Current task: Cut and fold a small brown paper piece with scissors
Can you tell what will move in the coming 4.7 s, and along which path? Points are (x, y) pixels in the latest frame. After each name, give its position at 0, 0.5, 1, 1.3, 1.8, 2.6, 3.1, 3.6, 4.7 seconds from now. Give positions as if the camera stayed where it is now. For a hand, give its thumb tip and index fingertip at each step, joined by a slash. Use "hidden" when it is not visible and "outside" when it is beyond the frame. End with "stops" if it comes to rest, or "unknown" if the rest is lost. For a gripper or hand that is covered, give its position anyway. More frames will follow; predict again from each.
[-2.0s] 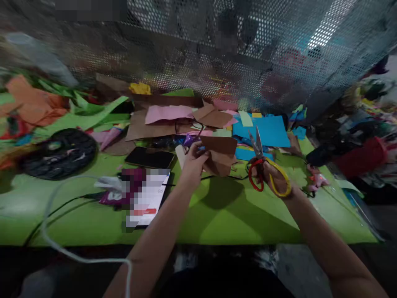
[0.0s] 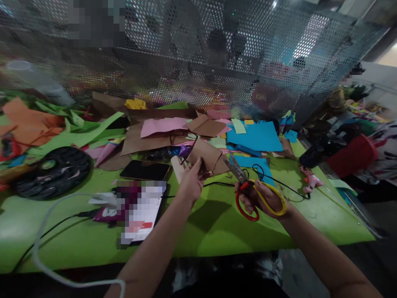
scissors with red and yellow handles: (250, 189) (252, 189) (253, 190) (252, 191) (253, 190) (257, 189) (259, 197) (257, 196) (256, 193)
small brown paper piece: (207, 156) (213, 158) (213, 159) (213, 159) (217, 162) (216, 160) (211, 159) (211, 159) (220, 165)
left hand: (203, 156)/(201, 157) (212, 159)/(208, 161) (213, 161)/(209, 162) (211, 160)/(208, 161) (219, 166)/(215, 162) (216, 164)/(213, 162) (210, 160)/(207, 161) (210, 159)/(206, 162) (221, 167)/(218, 163)
right hand: (254, 180)/(236, 193) (256, 181)/(239, 193) (257, 190)/(240, 193) (255, 193)/(242, 196) (256, 187)/(239, 193) (261, 186)/(240, 191) (267, 195)/(247, 202) (264, 196)/(245, 200) (263, 192)/(243, 196)

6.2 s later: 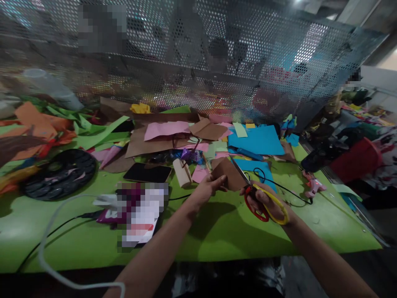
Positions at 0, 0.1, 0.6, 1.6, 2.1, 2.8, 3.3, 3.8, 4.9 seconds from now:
scissors with red and yellow handles: (254, 191) (254, 191) (255, 190) (263, 177) (261, 144) (262, 148) stops
small brown paper piece: (228, 174) (228, 174) (229, 174) (226, 172) (220, 167) (229, 174) (245, 175) (241, 179) (238, 170)
left hand: (229, 176)/(228, 181) (229, 176)/(227, 180) (229, 177)/(227, 179) (227, 174)/(225, 176) (220, 169)/(215, 164) (228, 175)/(226, 174) (214, 169)/(205, 152) (236, 174)/(234, 174) (239, 171)/(238, 171)
right hand: (256, 193)/(242, 194) (256, 193)/(242, 194) (251, 193)/(243, 194) (257, 175)/(254, 178) (265, 147)/(261, 139) (234, 172)/(236, 171) (251, 170)/(250, 170) (248, 171)/(244, 174) (245, 170)/(245, 157)

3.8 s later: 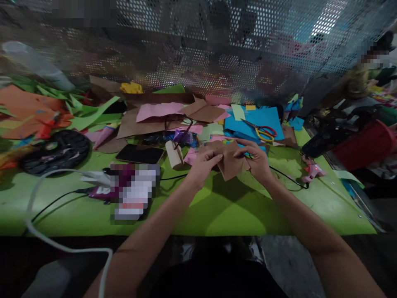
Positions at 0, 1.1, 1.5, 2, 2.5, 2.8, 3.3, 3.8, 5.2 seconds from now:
small brown paper piece: (231, 161) (230, 153) (233, 149) (231, 155) (229, 156) (228, 155) (234, 155) (235, 154) (238, 153)
left hand: (226, 156)/(225, 157) (230, 154)/(230, 154) (225, 148)/(223, 144) (223, 153)/(221, 155) (223, 151)/(222, 149) (225, 153)/(224, 155) (230, 153)/(233, 158) (235, 161)/(236, 159) (233, 157)/(233, 157)
right hand: (239, 154)/(235, 156) (237, 153)/(238, 139) (234, 154)/(240, 148) (241, 163)/(235, 151) (240, 163)/(234, 161) (234, 163)/(232, 162) (236, 154)/(242, 158) (239, 153)/(243, 157) (244, 150)/(244, 151)

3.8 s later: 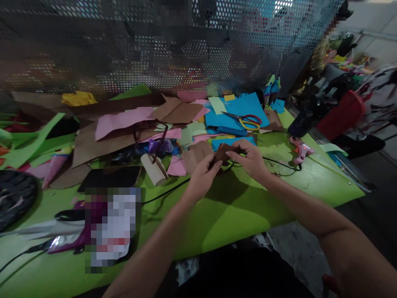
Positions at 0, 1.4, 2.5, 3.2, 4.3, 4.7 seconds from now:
small brown paper piece: (223, 154) (226, 151) (228, 154) (222, 148) (218, 153) (227, 147)
left hand: (225, 161)/(225, 159) (221, 158)/(221, 157) (220, 160)/(219, 169) (214, 154)/(209, 166) (209, 151)/(214, 158) (216, 158)/(216, 154)
right hand: (227, 152)/(232, 155) (232, 147)/(233, 148) (225, 154)/(226, 151) (228, 149)/(236, 153) (233, 151)/(234, 147) (231, 150)/(233, 144)

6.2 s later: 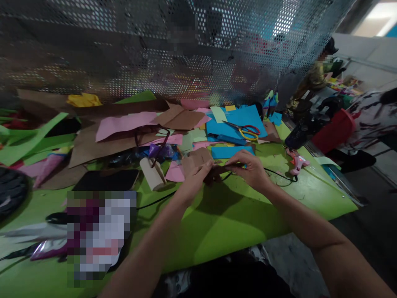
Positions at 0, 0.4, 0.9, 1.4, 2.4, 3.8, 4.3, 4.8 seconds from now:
scissors with red and yellow handles: (244, 131) (244, 131) (244, 131) (244, 131) (247, 127) (218, 148) (236, 136) (236, 139)
small brown paper piece: (218, 171) (219, 158) (226, 158) (215, 160) (197, 152) (207, 166) (213, 161) (221, 149)
left hand: (213, 160)/(218, 168) (218, 164)/(212, 170) (223, 171)/(219, 173) (216, 164)/(213, 167) (200, 154)/(200, 155) (215, 167)/(214, 173) (214, 165)/(208, 173) (213, 165)/(210, 170)
right hand: (226, 165)/(227, 167) (231, 159)/(229, 143) (228, 159)/(236, 162) (226, 160)/(230, 162) (242, 135)/(238, 123) (204, 168)/(211, 148) (216, 143)/(226, 132) (220, 145)/(230, 133)

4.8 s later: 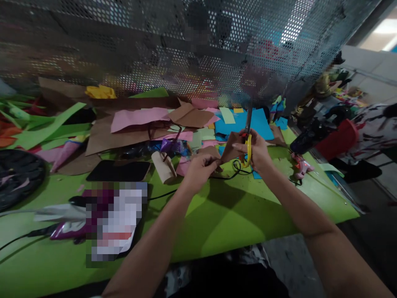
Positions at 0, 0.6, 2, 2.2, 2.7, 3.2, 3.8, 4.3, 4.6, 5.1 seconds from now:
scissors with red and yellow handles: (247, 139) (247, 143) (232, 161) (232, 161) (231, 162) (232, 161) (233, 161) (231, 161) (234, 163) (234, 163)
small brown paper piece: (232, 147) (232, 151) (204, 147) (204, 148) (205, 148) (205, 148) (205, 148) (205, 148) (211, 153) (211, 154)
left hand: (223, 162)/(220, 167) (227, 163)/(222, 171) (204, 146)/(200, 150) (203, 146)/(199, 150) (203, 147)/(201, 150) (203, 147)/(201, 151) (203, 147)/(200, 151) (205, 149)/(200, 152) (214, 152)/(207, 156) (214, 152)/(209, 153)
right hand: (233, 144)/(242, 133) (232, 149)/(240, 139) (225, 165)/(219, 161) (225, 165)/(219, 163) (224, 167)/(222, 164) (223, 169)/(225, 166) (223, 172)/(227, 167) (224, 174)/(226, 167) (227, 174)/(230, 168) (226, 174)/(230, 169)

